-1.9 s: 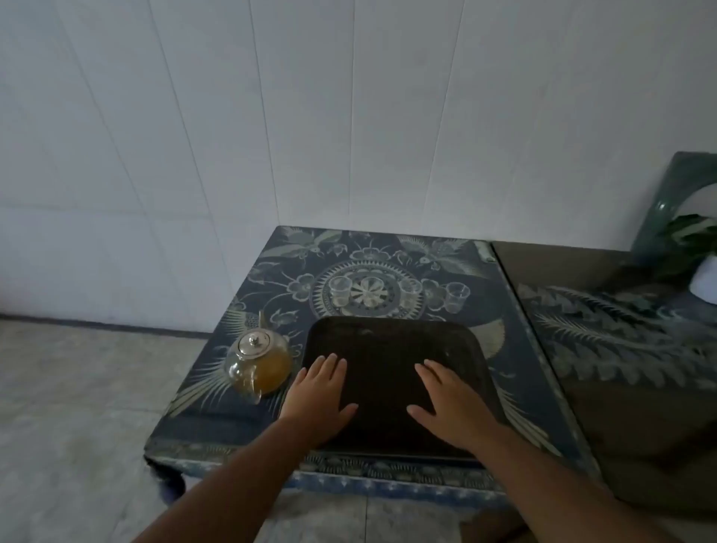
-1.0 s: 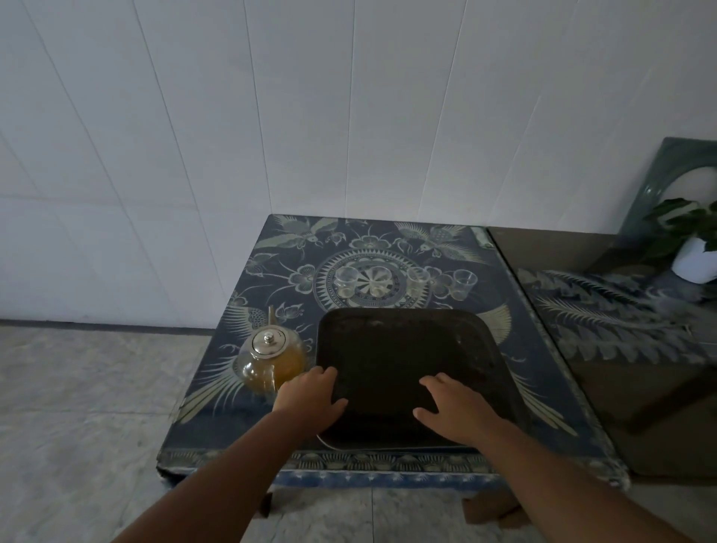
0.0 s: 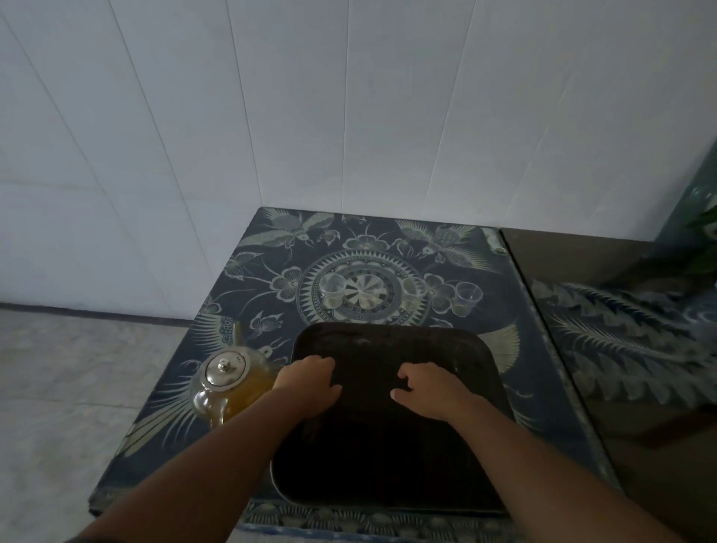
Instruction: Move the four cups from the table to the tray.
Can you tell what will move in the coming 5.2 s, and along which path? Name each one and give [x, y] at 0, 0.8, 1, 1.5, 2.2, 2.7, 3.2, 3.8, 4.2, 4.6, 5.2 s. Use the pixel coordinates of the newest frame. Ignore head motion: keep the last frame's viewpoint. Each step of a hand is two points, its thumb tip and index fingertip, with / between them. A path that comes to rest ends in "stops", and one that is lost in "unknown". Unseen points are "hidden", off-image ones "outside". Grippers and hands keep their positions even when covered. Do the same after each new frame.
clear plastic cup: [333, 290] [333, 290] [333, 290] [333, 290] [333, 290] [327, 286] [342, 300] [333, 343] stops
left hand: [342, 383]/[331, 374] [349, 340]/[332, 334] [342, 331]/[325, 315] [321, 339]/[306, 305] stops
right hand: [390, 391]/[398, 373] [390, 357]/[392, 343] [376, 353]/[378, 340] [348, 341]/[353, 332] [322, 291]/[330, 265] [322, 294]/[324, 267] [330, 306]/[341, 276] [320, 349]/[332, 315] [320, 350]/[332, 315] [315, 342]/[334, 304] [360, 295]/[376, 263]

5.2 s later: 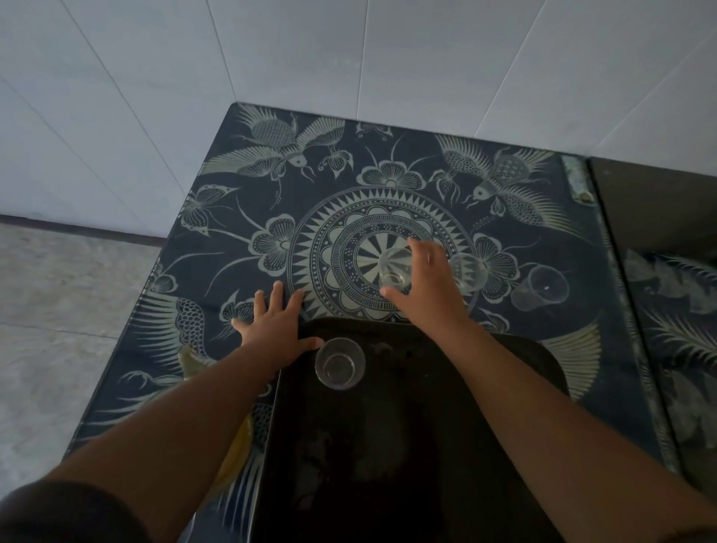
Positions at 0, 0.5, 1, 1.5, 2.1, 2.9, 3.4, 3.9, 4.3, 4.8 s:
clear plastic cup: [398, 270] [398, 274] [410, 327] [409, 363] [408, 372] stops
clear plastic cup: [467, 274] [467, 274] [467, 274] [467, 274] [467, 274] [464, 273] [459, 272] [475, 296] [471, 361] [471, 379]
right hand: [382, 287]/[412, 236] [385, 287]/[407, 244] [398, 349]/[416, 297] [396, 386]/[414, 332] [394, 400]/[418, 331] [450, 292]/[471, 248] [444, 285]/[468, 248] [460, 307]/[485, 266] [457, 377]/[479, 325] [456, 398]/[483, 341]

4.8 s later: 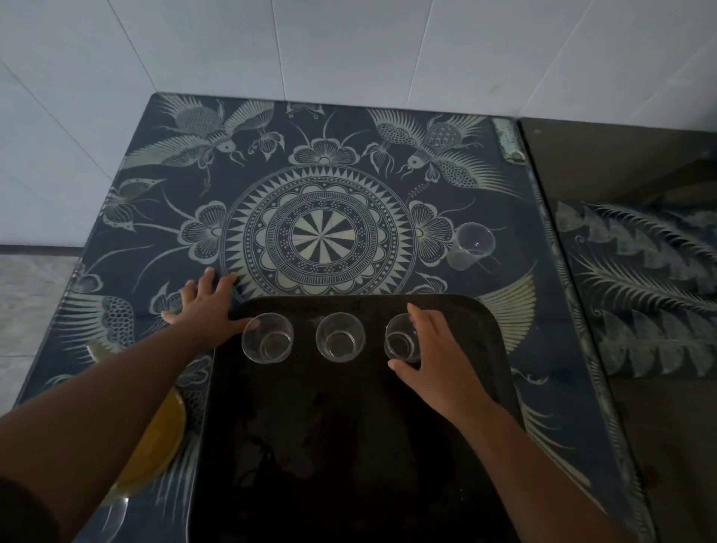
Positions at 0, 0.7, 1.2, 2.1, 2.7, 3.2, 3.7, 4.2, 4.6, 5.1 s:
clear plastic cup: [470, 245] [470, 245] [470, 242] [471, 294] [465, 333] [463, 337] [462, 337] [465, 337] [471, 334] [471, 334]
left hand: [258, 323]/[233, 273] [257, 325]/[232, 275] [254, 325]/[232, 275] [256, 324]/[232, 272] [257, 324]/[230, 272] [257, 324]/[230, 272] [256, 325]/[231, 273] [238, 315]/[234, 305] [241, 325]/[239, 333] [287, 358]/[266, 298]
right hand: [389, 358]/[411, 300] [445, 280]/[459, 249] [452, 256]/[482, 217] [462, 309]/[479, 260] [456, 351]/[471, 302] [455, 354]/[470, 309] [454, 358]/[473, 304] [454, 358]/[471, 304] [391, 365]/[402, 308] [325, 369]/[326, 304]

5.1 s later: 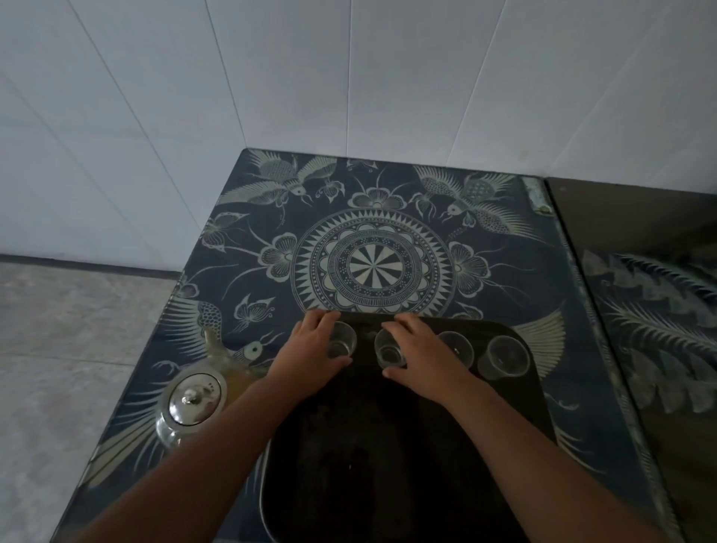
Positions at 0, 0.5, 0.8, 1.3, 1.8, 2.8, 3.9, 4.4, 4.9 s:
clear plastic cup: [339, 341] [342, 344] [342, 353] [350, 365] [361, 366] stops
clear plastic cup: [390, 348] [387, 352] [384, 376] [363, 433] [349, 456] stops
clear plastic cup: [456, 349] [456, 349] [456, 349] [456, 349] [456, 349] [456, 349] [454, 352] [464, 355] [481, 368]
clear plastic cup: [504, 357] [504, 357] [504, 357] [504, 357] [504, 357] [504, 357] [493, 357] [494, 390] [480, 454]
left hand: [351, 359]/[335, 309] [348, 359]/[339, 316] [345, 371]/[341, 327] [353, 384]/[347, 335] [360, 385]/[358, 332] [366, 367]/[362, 328] [463, 371]/[442, 320] [471, 372]/[455, 326] [485, 384]/[474, 338]
right hand: [382, 370]/[384, 317] [382, 366]/[376, 323] [375, 390]/[375, 340] [349, 457]/[350, 398] [332, 482]/[337, 419] [383, 426]/[392, 390] [496, 372]/[504, 327] [496, 407]/[500, 358] [484, 480]/[485, 417]

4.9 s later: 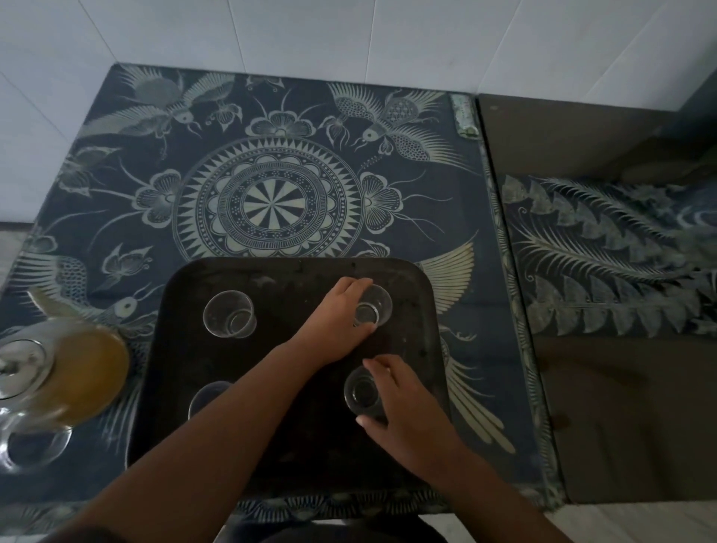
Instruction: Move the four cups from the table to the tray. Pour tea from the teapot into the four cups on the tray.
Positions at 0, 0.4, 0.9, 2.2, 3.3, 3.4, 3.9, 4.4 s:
clear plastic cup: [364, 392] [358, 406] [363, 403] [371, 402] stops
glass teapot with metal lid: [54, 373] [54, 373] [54, 373] [54, 373] [54, 373] [54, 373] [58, 374] [87, 368]
left hand: [373, 323]/[367, 277] [373, 329]/[368, 277] [371, 334]/[364, 276] [187, 346]/[166, 297] outside outside outside [28, 321]/[44, 313]
right hand: [356, 418]/[363, 358] [347, 432]/[356, 368] [352, 430]/[361, 367] [249, 350]/[249, 314] outside outside/[3, 465] outside/[7, 470] [4, 400]/[8, 442]

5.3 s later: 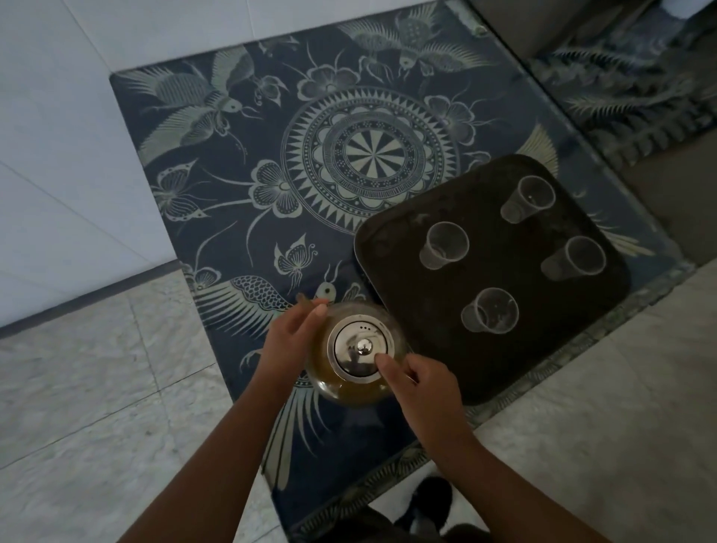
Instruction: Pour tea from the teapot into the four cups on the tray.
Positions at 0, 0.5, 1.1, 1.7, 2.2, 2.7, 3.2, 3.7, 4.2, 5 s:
glass teapot with metal lid: [356, 353] [362, 355] [419, 346] [539, 335] [632, 350] [635, 371] [603, 375] [599, 375] stops
left hand: [321, 307]/[332, 305] [323, 309]/[329, 320] [383, 310]/[384, 298] [540, 302]/[521, 286] [655, 326]/[593, 303] [590, 333]/[593, 337] [558, 336]/[546, 335] [546, 335]/[540, 337] [536, 334]/[534, 343] [529, 336]/[536, 350]
right hand: [379, 359]/[404, 392] [389, 357]/[418, 389] [471, 353]/[484, 382] [656, 341]/[647, 373] outside outside [669, 359]/outside [658, 348]/[709, 390] [639, 338]/[702, 380] [621, 328]/[694, 366]

